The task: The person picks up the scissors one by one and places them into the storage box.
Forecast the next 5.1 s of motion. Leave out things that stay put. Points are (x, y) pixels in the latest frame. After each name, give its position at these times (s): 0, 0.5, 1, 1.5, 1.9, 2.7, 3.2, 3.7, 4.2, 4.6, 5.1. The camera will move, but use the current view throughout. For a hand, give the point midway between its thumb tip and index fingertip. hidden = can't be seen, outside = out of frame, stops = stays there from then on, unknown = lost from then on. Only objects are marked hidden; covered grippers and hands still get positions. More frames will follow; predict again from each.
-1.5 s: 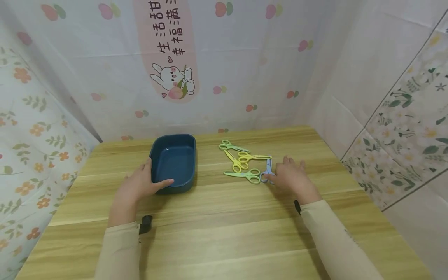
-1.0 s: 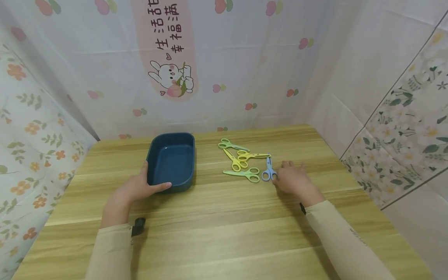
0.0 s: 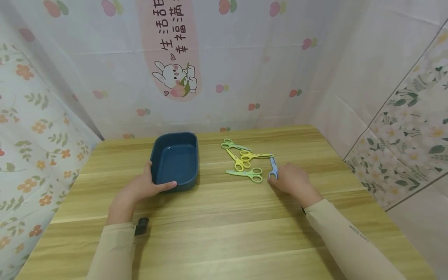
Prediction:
blue scissors: (274, 169) (275, 169) (282, 167) (266, 148) (239, 143) (206, 150) (185, 156) (178, 163) (174, 172) (178, 174) (178, 174)
right hand: (280, 181) (281, 182) (289, 178) (274, 162) (249, 156) (216, 161) (192, 168) (184, 171) (184, 177) (184, 172) (207, 157)

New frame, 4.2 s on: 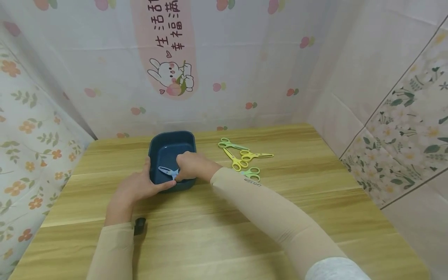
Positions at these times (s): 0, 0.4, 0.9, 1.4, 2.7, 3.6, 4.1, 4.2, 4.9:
green scissors: (249, 173) (249, 173) (249, 173) (249, 173) (249, 173) (238, 173) (240, 178) (242, 177) (238, 156)
right hand: (180, 178) (181, 173) (205, 157) (240, 167) (253, 177) (253, 176) (254, 177) (255, 177) (246, 156)

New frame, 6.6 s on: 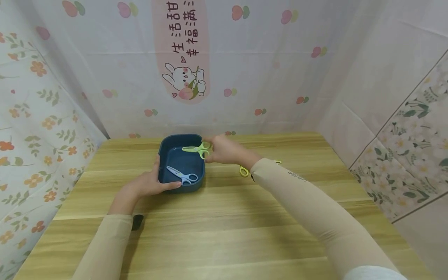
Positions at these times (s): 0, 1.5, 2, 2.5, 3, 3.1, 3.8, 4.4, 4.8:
green scissors: (198, 149) (188, 162) stops
right hand: (205, 151) (194, 163) (194, 159) (199, 154) (219, 149) (222, 151) (238, 162) (245, 171) (248, 173)

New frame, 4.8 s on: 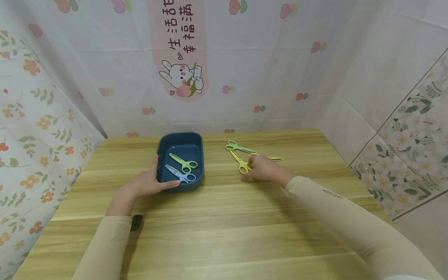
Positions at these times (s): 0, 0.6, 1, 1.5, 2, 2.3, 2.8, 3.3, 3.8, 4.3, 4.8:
yellow scissors: (242, 163) (242, 162) (241, 162) (241, 162) (241, 162) (238, 160) (225, 143) (208, 137) (191, 144) (187, 156) (183, 167)
right hand: (247, 171) (247, 176) (247, 175) (247, 175) (247, 174) (248, 170) (234, 153) (214, 147) (194, 154) (186, 166) (187, 162)

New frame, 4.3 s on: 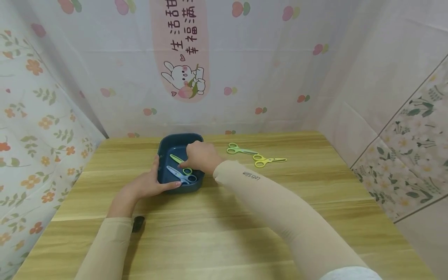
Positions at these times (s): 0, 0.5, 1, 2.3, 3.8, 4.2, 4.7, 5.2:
yellow scissors: (188, 157) (184, 168) stops
yellow scissors: (267, 160) (267, 160) (267, 160) (277, 158) (249, 174) (251, 175) stops
right hand: (188, 167) (188, 163) (202, 152) (257, 169) (254, 185) (251, 191) (255, 189) (255, 190)

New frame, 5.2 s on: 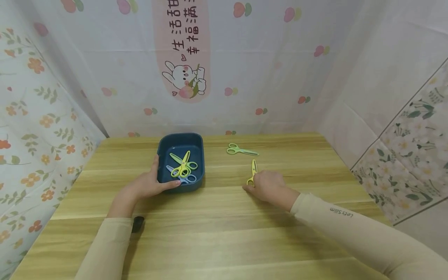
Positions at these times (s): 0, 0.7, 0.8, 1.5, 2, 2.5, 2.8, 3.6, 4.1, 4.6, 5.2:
yellow scissors: (253, 173) (255, 172) (255, 172) (253, 161) (248, 156) (241, 152) (236, 152) (224, 149) (212, 149) (204, 151) (190, 150)
right hand: (255, 191) (256, 189) (256, 189) (257, 174) (252, 169) (243, 166) (239, 166) (227, 164) (215, 164) (207, 166) (194, 167)

